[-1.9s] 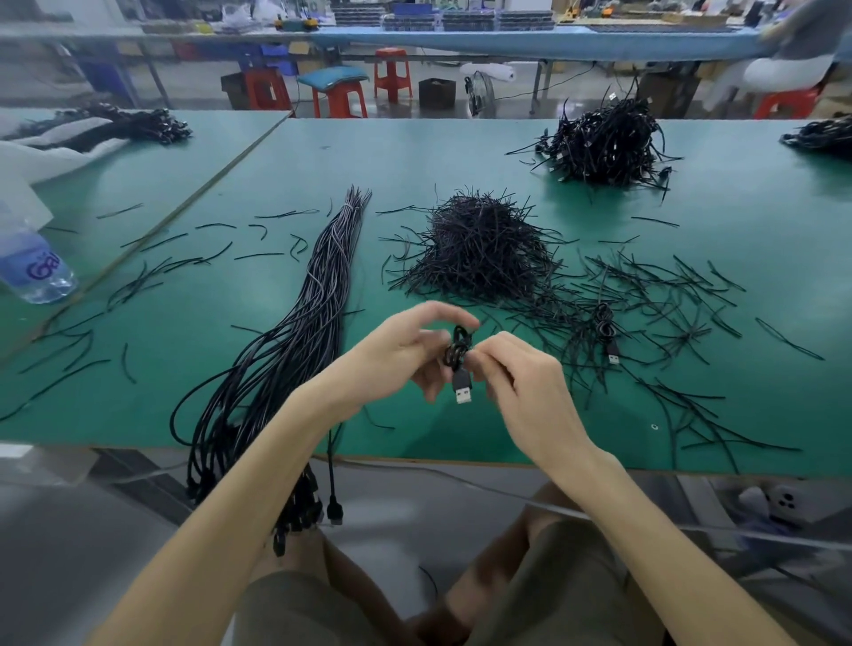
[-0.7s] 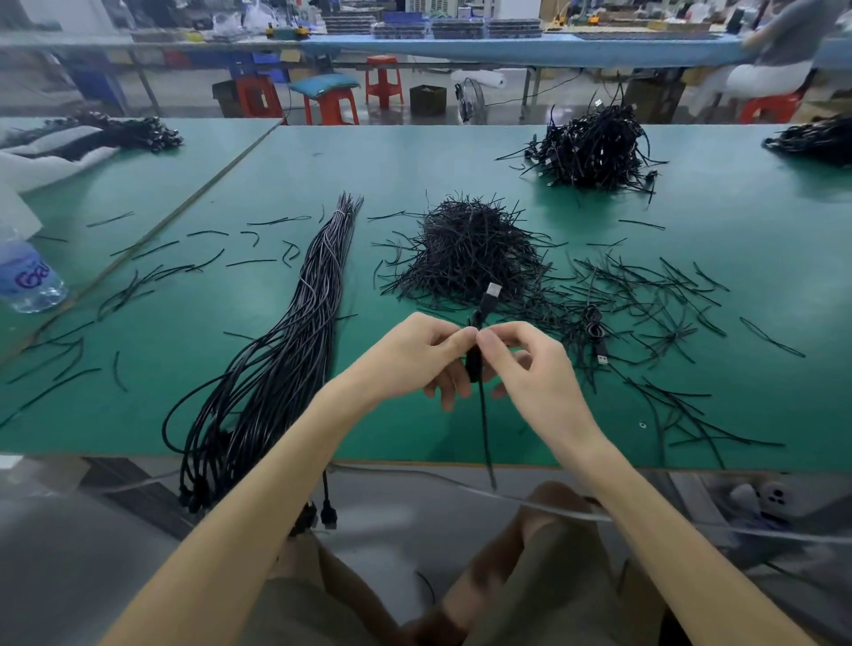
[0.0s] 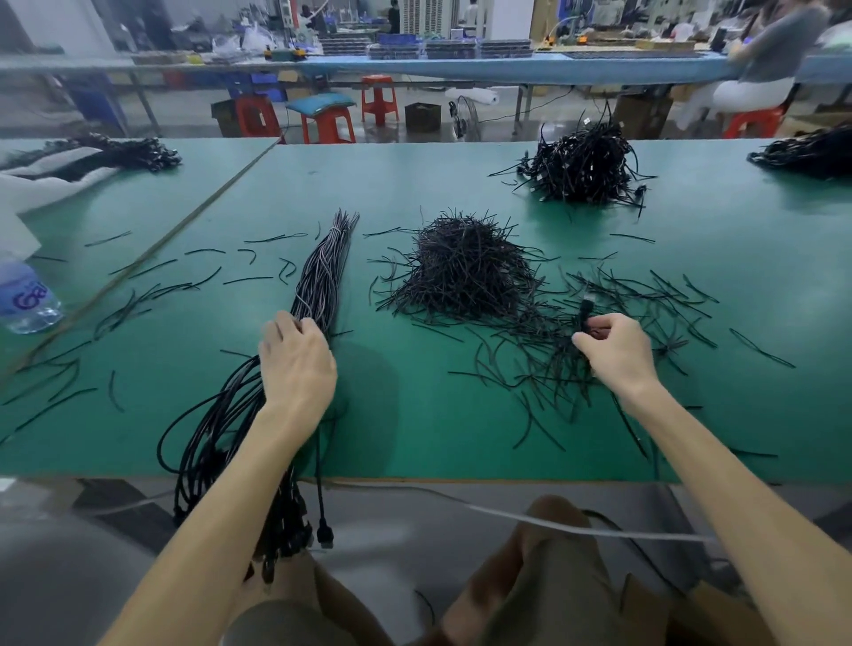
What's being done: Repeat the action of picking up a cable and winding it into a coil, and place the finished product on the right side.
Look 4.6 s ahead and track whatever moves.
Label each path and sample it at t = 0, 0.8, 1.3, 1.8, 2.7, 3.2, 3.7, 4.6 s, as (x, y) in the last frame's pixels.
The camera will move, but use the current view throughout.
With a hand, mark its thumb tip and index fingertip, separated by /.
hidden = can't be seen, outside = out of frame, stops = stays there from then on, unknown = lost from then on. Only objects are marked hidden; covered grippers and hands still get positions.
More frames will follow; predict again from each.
black USB cable: hidden (424, 390) (473, 344) (437, 366) (416, 392) (457, 384) (441, 392) (416, 358)
left hand: (324, 350)/(306, 340) (427, 401)/(420, 396) (398, 367)/(397, 398) (429, 360)/(432, 389) (371, 303)/(414, 329) (471, 394)/(464, 420) (439, 341)/(470, 372) (426, 342)/(453, 366)
right hand: (576, 333)/(586, 324) (458, 385)/(436, 327) (551, 339)/(525, 328) (442, 385)/(433, 334) (425, 408)/(441, 432) (452, 345)/(484, 394) (434, 330)/(442, 366) (433, 325)/(447, 372)

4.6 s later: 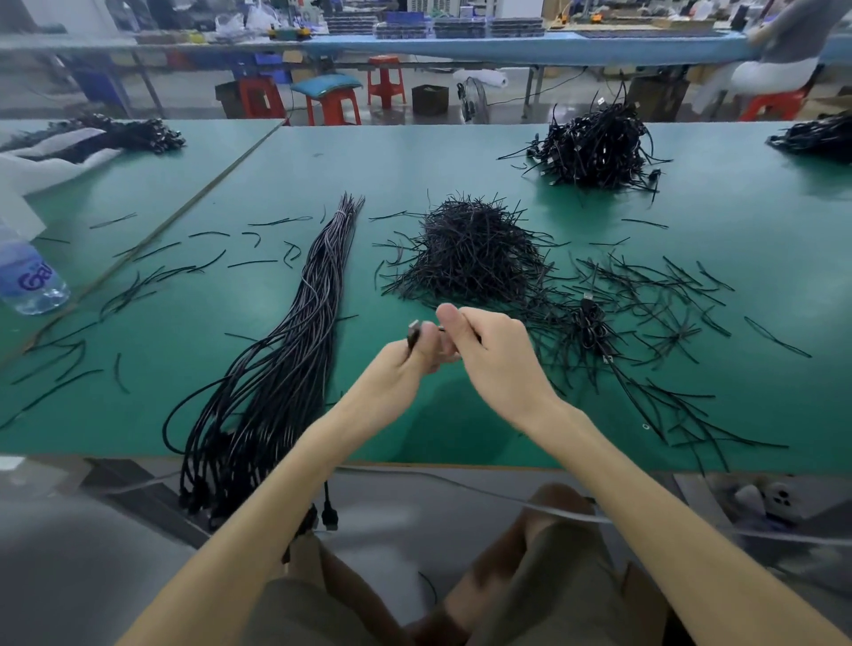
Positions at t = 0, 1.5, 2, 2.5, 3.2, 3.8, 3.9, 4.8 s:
black USB cable: (423, 341) (417, 356) (424, 361) (442, 344) (438, 374) (452, 383) (452, 382) (419, 334)
left hand: (434, 325)/(460, 350) (384, 304)/(395, 324) (428, 334)/(435, 358) (428, 343)/(439, 360) (432, 382)/(434, 376) (456, 384)/(431, 407) (452, 385)/(424, 406) (410, 334)/(415, 368)
right hand: (440, 307)/(455, 356) (400, 377)/(412, 335) (412, 384)/(426, 351) (439, 368)/(442, 316) (466, 389)/(443, 347) (492, 399)/(465, 395) (491, 396)/(461, 388) (508, 341)/(508, 348)

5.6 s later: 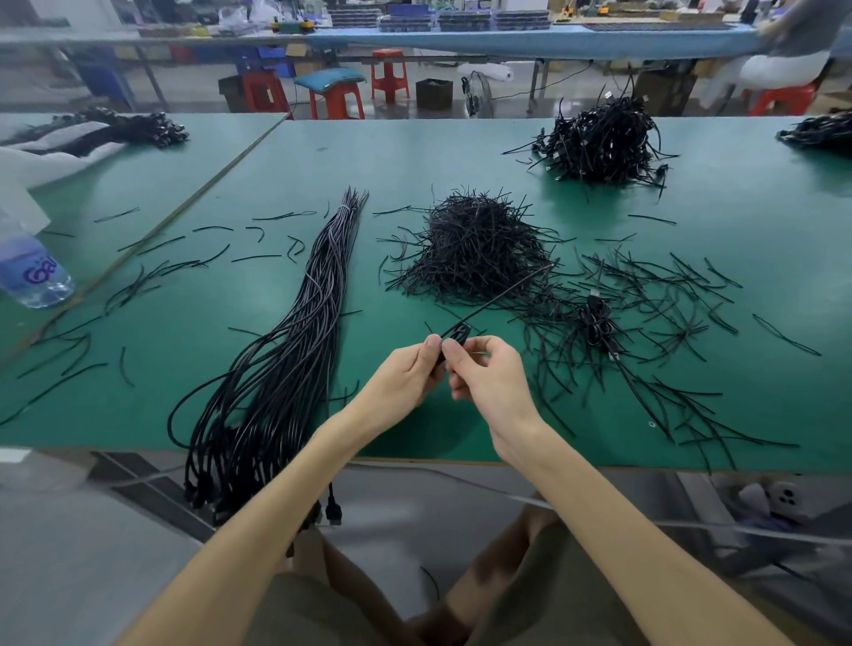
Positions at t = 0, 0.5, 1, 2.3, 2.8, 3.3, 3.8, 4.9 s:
black USB cable: (449, 341) (438, 354) (436, 359) (452, 357) (457, 341) (450, 340) (462, 354) (452, 365)
black twist tie: (433, 332) (431, 358) (433, 361) (460, 358) (460, 351) (461, 343) (473, 350) hidden
left hand: (436, 332)/(437, 378) (429, 342)/(415, 376) (426, 339)/(460, 354) (423, 333)/(447, 356) (440, 346)/(469, 326) (447, 312)/(442, 310) (465, 379)/(470, 334) (463, 327)/(445, 391)
right hand: (447, 342)/(455, 348) (424, 376)/(427, 329) (424, 373)/(428, 357) (465, 353)/(476, 371) (457, 339)/(468, 357) (470, 344)/(477, 356) (479, 347)/(486, 358) (466, 371)/(464, 332)

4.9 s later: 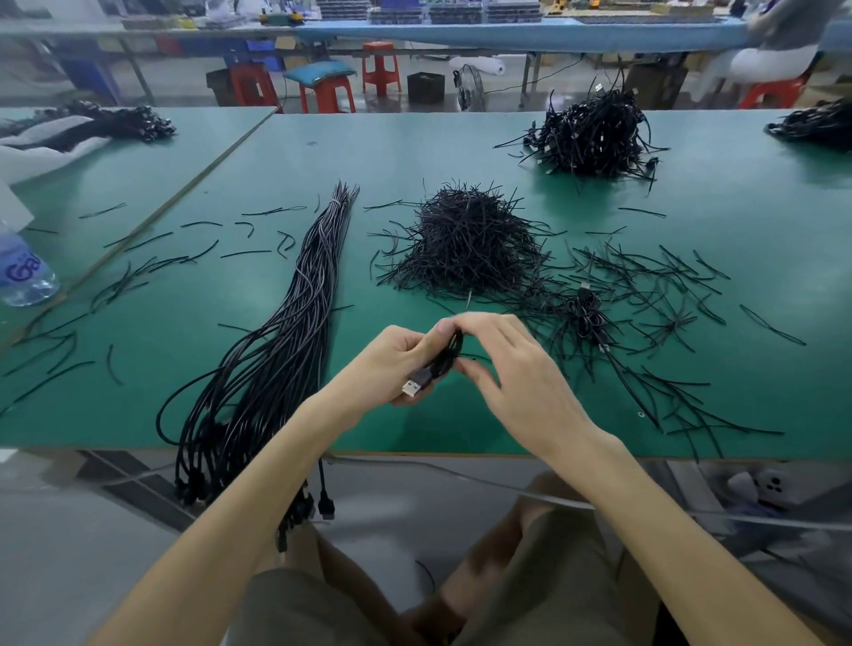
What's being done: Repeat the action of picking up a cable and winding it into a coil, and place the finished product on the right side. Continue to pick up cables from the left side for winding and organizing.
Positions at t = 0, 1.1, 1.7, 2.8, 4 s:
black USB cable: (442, 357) (590, 301) (581, 299) stops
black USB cable: hidden hidden (419, 347) (427, 406) (436, 409)
bundle of long black cables: (273, 354) (272, 355) (281, 364) (277, 347) (277, 337)
left hand: (454, 320)/(436, 384) (309, 319)/(299, 323) (406, 344)/(406, 350) (365, 323)/(358, 272) (415, 387)/(477, 398)
right hand: (457, 364)/(454, 325) (592, 294)/(612, 307) (432, 371)/(411, 336) (459, 316)/(441, 345) (493, 355)/(465, 353)

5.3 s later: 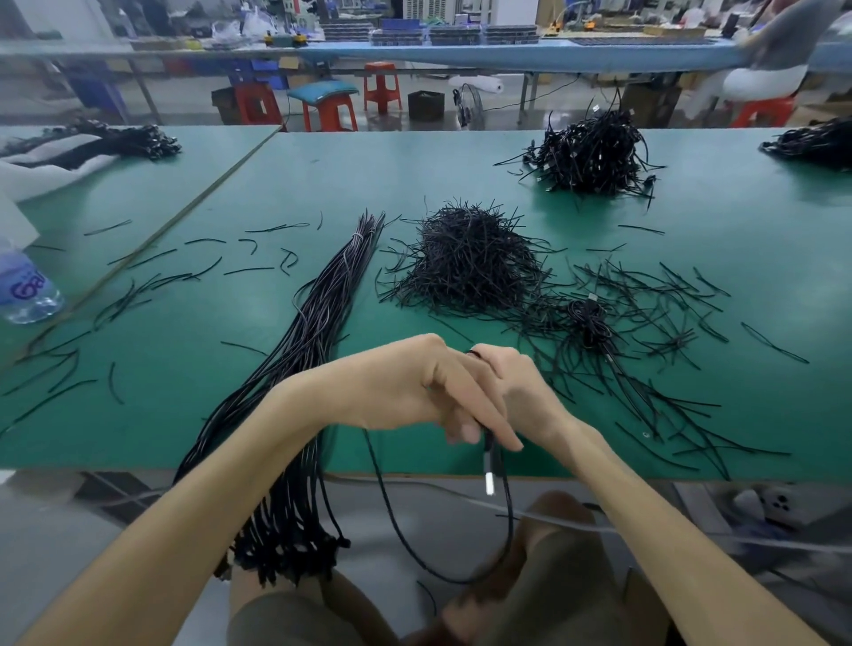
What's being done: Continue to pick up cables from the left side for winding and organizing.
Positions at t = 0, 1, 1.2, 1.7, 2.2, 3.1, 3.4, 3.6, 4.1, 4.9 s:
black USB cable: (503, 480) (486, 408) (504, 361) (434, 389) (414, 369) (390, 373) (435, 388) (441, 399) (407, 364) (450, 376)
left hand: (460, 420)/(503, 426) (439, 287)/(454, 334) (478, 416)/(470, 449) (446, 328)/(492, 390) (375, 264)/(428, 287) (376, 285)/(361, 332) (454, 367)/(477, 422) (420, 330)/(484, 374) (404, 316)/(403, 330) (464, 345)/(484, 378)
right hand: (472, 362)/(472, 388) (464, 377)/(460, 401) (488, 322)/(488, 353) (437, 334)/(449, 380) (430, 385)/(450, 434) (458, 354)/(488, 405) (440, 331)/(454, 388) (442, 344)/(449, 398) (421, 385)/(442, 389) (441, 394)/(440, 368)

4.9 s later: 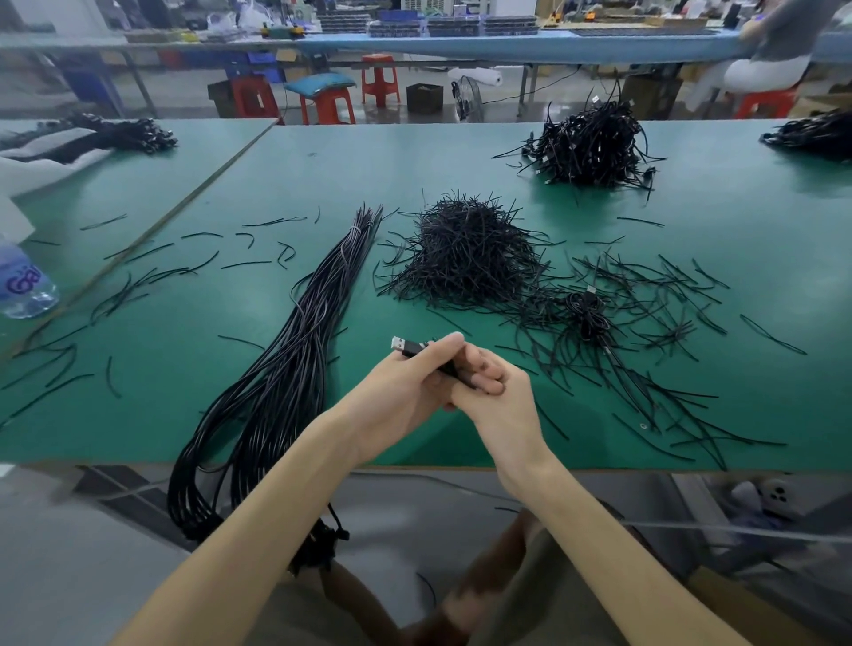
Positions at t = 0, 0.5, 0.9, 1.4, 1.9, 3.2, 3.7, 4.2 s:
black USB cable: (446, 368) (437, 365) (443, 361) (426, 379) (424, 378) (400, 321) (396, 318) (408, 323)
black twist tie: hidden hidden hidden hidden hidden hidden (443, 325) (422, 336)
left hand: (461, 337)/(480, 369) (456, 350)/(482, 364) (442, 356)/(458, 364) (443, 375)/(424, 376) (435, 373)/(407, 384) (396, 323)/(394, 351) (394, 323)/(397, 354) (403, 325)/(395, 357)
right hand: (437, 385)/(436, 359) (434, 385)/(429, 344) (438, 376)/(436, 332) (456, 393)/(437, 385) (447, 392)/(428, 372) (449, 329)/(459, 287) (473, 326)/(471, 331) (433, 338)/(434, 352)

